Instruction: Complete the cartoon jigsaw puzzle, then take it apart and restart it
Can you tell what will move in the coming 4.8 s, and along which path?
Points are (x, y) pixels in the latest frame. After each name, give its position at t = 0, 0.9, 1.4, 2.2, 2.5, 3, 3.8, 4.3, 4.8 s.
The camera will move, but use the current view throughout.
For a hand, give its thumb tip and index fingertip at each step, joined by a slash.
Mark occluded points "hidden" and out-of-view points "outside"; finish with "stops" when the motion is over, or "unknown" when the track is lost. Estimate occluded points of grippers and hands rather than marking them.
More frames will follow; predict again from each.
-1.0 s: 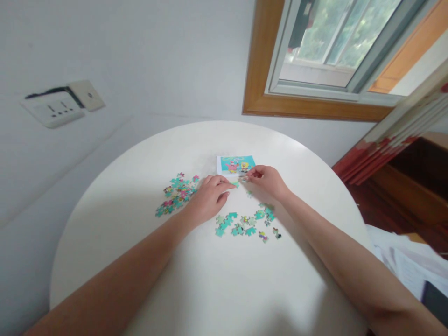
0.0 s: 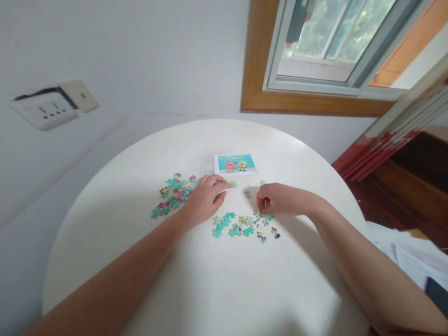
mint green puzzle piece: (259, 214) (243, 178) (241, 177) (238, 179) (237, 179) (238, 183) stops
green patterned puzzle piece: (266, 193) (266, 193) (266, 193) (266, 193) (266, 193) (266, 193) (266, 193) (266, 192) (250, 188)
right hand: (266, 212)/(263, 214) (246, 180)/(247, 183) (246, 180)/(247, 182) (243, 179)/(236, 178) (242, 180)/(236, 179) (250, 179)/(240, 179) (274, 178)/(266, 178) (275, 194)/(267, 193) (257, 190)/(254, 189)

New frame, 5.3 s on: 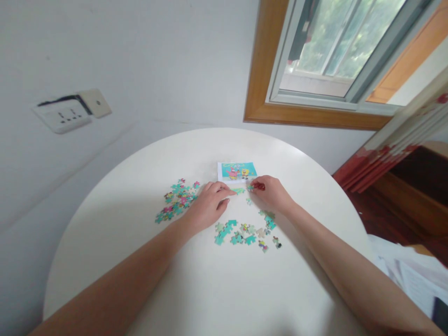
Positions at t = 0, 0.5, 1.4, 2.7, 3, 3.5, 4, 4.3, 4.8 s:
green patterned puzzle piece: (250, 187) (265, 201) hidden hidden hidden (266, 204) (266, 203) (255, 193) (250, 186)
pale green puzzle piece: (249, 202) (249, 202) (248, 192) stops
right hand: (256, 191)/(251, 188) (270, 201)/(264, 200) (254, 203)/(250, 200) (252, 190)/(245, 189) (251, 190)/(245, 190) (262, 187)/(256, 187) (270, 203)/(266, 203) (260, 193)/(256, 194) (255, 187)/(250, 187)

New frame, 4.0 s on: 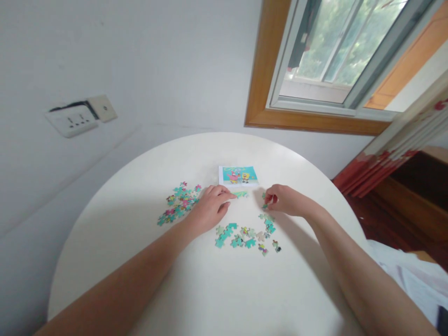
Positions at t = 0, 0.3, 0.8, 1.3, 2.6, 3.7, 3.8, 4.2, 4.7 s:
green patterned puzzle piece: (266, 206) (255, 196) (250, 189) (249, 189) (251, 193) stops
teal puzzle piece: hidden hidden hidden hidden (269, 224) (267, 226) (264, 223) (253, 218) hidden
right hand: (270, 207)/(266, 206) (260, 197)/(256, 197) (255, 190)/(250, 190) (253, 190)/(248, 189) (273, 198)/(268, 198) (269, 237)/(265, 237) (267, 227)/(263, 230) (268, 214)/(256, 219) (254, 221)/(244, 227)

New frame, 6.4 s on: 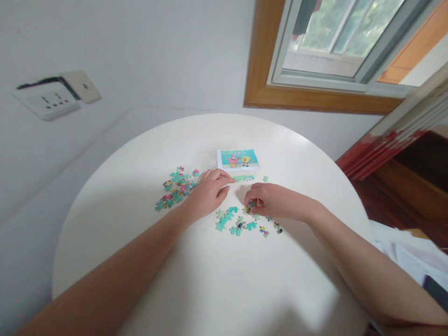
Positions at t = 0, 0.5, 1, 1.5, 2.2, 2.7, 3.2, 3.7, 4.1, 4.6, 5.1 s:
light green puzzle piece: (265, 178) (265, 178) (265, 178) (265, 178) (265, 178) (266, 178) (261, 175) (260, 172) (257, 170) (255, 171) (255, 176)
right hand: (254, 210)/(247, 210) (283, 208)/(275, 207) (273, 209)/(274, 210) (285, 197)/(277, 201) (281, 202)/(279, 203) (269, 179)/(267, 178) (267, 179)/(261, 174) (268, 178)/(262, 176) (263, 177)/(258, 175) (261, 177)/(255, 175) (259, 177)/(255, 174)

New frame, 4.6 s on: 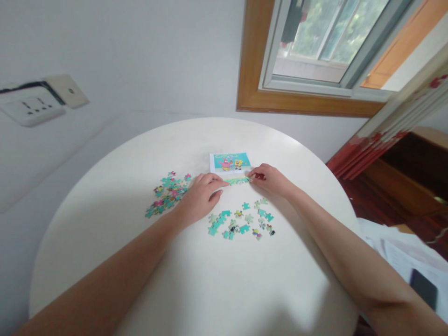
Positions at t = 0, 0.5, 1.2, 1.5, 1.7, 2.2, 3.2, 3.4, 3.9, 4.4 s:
black and teal puzzle piece: (233, 227) (233, 227) (233, 227) (233, 227) (233, 227) (233, 227) (235, 214) (231, 222) hidden hidden
turquoise puzzle piece: (213, 230) (213, 230) (213, 230) (213, 230) (213, 230) (213, 230) (213, 230) (213, 230) (213, 231) (211, 239)
right hand: (254, 180)/(248, 178) (252, 180)/(248, 178) (262, 189)/(256, 190) (274, 227)/(263, 222) (273, 227)/(263, 222) (262, 230)/(256, 230) (242, 210)/(237, 217) (233, 219)/(233, 223) (219, 232)/(211, 233) (217, 241)/(209, 240)

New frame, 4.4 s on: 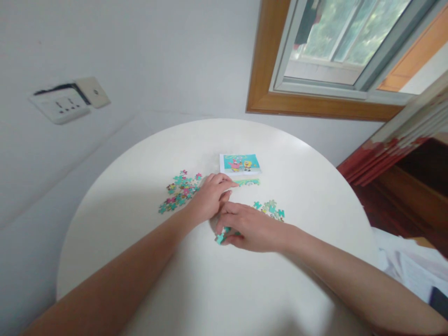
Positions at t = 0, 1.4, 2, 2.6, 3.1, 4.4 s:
turquoise puzzle piece: (221, 238) (262, 175) (260, 174) (262, 175) (262, 178) (262, 181)
right hand: (226, 240)/(219, 238) (266, 174)/(263, 175) (265, 175)/(266, 177) (264, 178)/(267, 181) (266, 176)/(265, 180) (266, 201)/(257, 200)

